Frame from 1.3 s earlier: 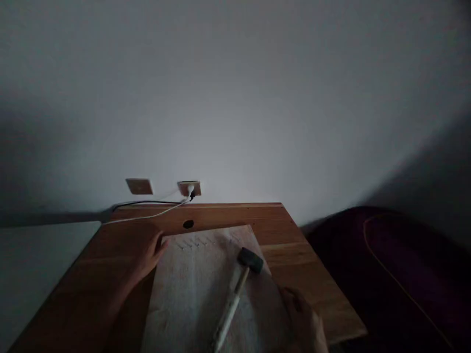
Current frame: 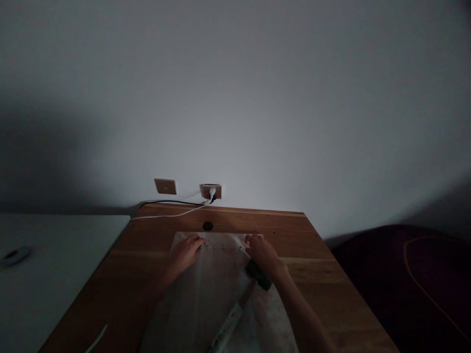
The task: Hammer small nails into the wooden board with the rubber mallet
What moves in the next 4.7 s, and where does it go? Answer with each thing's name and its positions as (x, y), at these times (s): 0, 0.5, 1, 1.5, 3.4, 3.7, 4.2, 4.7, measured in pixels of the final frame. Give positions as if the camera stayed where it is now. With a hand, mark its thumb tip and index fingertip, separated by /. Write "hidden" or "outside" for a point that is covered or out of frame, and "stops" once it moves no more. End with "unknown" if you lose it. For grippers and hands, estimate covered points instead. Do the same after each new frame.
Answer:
left hand: (198, 248)/(206, 246) (199, 248)/(203, 250) (198, 248)/(203, 249) (202, 246)/(204, 249) (199, 234)/(194, 240) (201, 236)/(194, 241) (199, 234)/(192, 241) (201, 232)/(195, 239)
right hand: (249, 249)/(246, 245) (242, 247)/(242, 248) (237, 252)/(241, 248) (238, 254)/(241, 247) unknown

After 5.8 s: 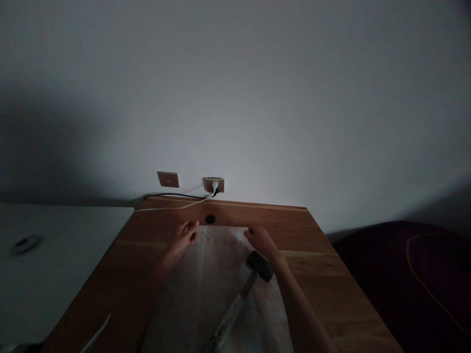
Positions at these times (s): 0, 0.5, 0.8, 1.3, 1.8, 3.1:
bunch of small metal nails: (210, 238) (210, 238) (210, 238) hidden hidden (194, 240)
left hand: (199, 222)/(194, 229) (194, 224)/(191, 233) (208, 236)/(202, 240) (208, 241)/(211, 241) (209, 238)/(209, 245) (196, 225)/(191, 229)
right hand: (247, 232)/(246, 239) (237, 225)/(234, 233) (230, 240)/(235, 241) (230, 240)/(230, 238) unknown

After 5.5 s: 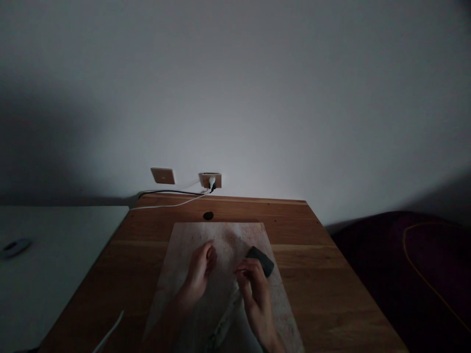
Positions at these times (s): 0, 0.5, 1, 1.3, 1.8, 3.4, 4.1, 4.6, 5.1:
pale square wooden board: (222, 285) (222, 285) (222, 285) (222, 285) (222, 285) (151, 276) (193, 273) (225, 269) (219, 274)
bunch of small metal nails: (209, 260) hidden hidden hidden (226, 256) stops
left hand: (215, 240)/(207, 257) (229, 235)/(225, 251) (230, 237)/(239, 254) (225, 253)/(238, 244) (191, 295)/(196, 270) (77, 271)/(70, 265) (135, 267)/(134, 259) (174, 263)/(174, 254) (163, 273)/(164, 266)
right hand: (241, 272)/(234, 273) (257, 287)/(253, 285) (258, 285)/(255, 280) (266, 283)/(262, 277) (278, 294)/(275, 284) (214, 287)/(212, 280) (245, 278)/(244, 268) (276, 283)/(275, 274) (272, 285)/(272, 274)

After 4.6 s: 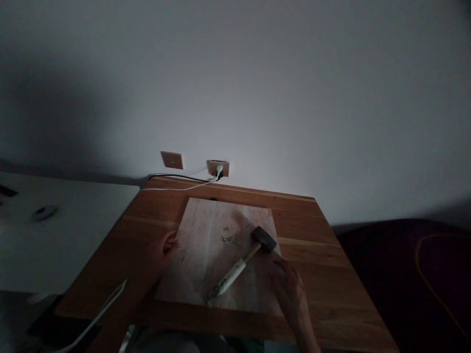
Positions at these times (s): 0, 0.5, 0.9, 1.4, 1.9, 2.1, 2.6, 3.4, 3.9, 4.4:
rubber mallet with black head and pale handle: (247, 259) (247, 259) (247, 259) (241, 267) (244, 263) (263, 245) (321, 247) (299, 253) (274, 277) (261, 270)
left hand: (178, 241)/(179, 234) (168, 248)/(169, 243) (159, 262)/(161, 253) (152, 276)/(154, 267) (154, 261)/(158, 253) (172, 246)/(174, 239) (185, 245)/(187, 240) (191, 244)/(193, 240) (230, 250)/(233, 244) (236, 277)/(234, 252)
right hand: (273, 271)/(274, 263) (269, 272)/(270, 263) (251, 274)/(252, 260) (256, 257)/(257, 257) (259, 246)/(264, 248) (281, 238)/(286, 243) (287, 255)/(277, 248) (279, 258)/(273, 250) (252, 275)/(249, 259) (247, 284)/(251, 259)

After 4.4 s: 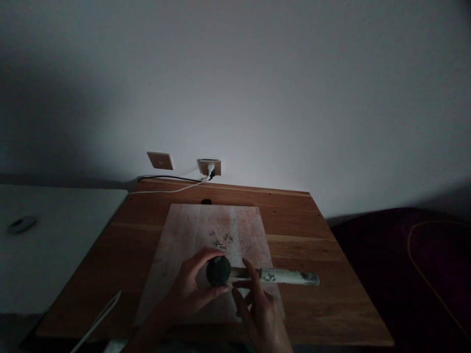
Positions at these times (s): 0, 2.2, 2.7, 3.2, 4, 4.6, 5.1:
rubber mallet with black head and pale handle: (254, 275) hidden (257, 256) (312, 254) (276, 241) (343, 271) (256, 251)
left hand: (227, 285)/(225, 258) (197, 250)/(201, 251) (199, 252)/(203, 253) (199, 254)/(203, 254) (198, 255)/(202, 255) stops

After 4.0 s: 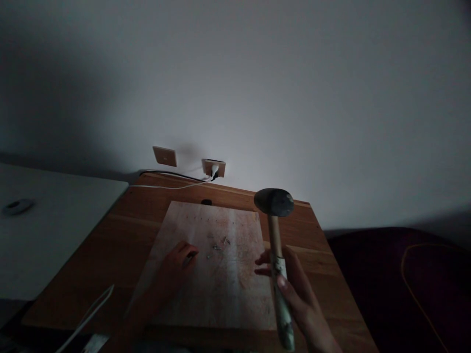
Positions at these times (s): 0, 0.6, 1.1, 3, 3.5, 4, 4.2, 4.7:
rubber mallet with black head and pale handle: (277, 250) (345, 290) (254, 258) (252, 241) (267, 254) stops
left hand: (194, 256)/(198, 256) (192, 256)/(196, 256) (193, 257)/(198, 257) (188, 261)/(195, 261) (226, 230)/(231, 231) (237, 223)/(244, 225) stops
right hand: (271, 272)/(265, 254) (330, 302)/(291, 291) (251, 240)/(247, 252) (247, 237)/(244, 234) (260, 256)/(258, 245) (263, 256)/(260, 246) (265, 255)/(260, 243) (265, 258)/(261, 241)

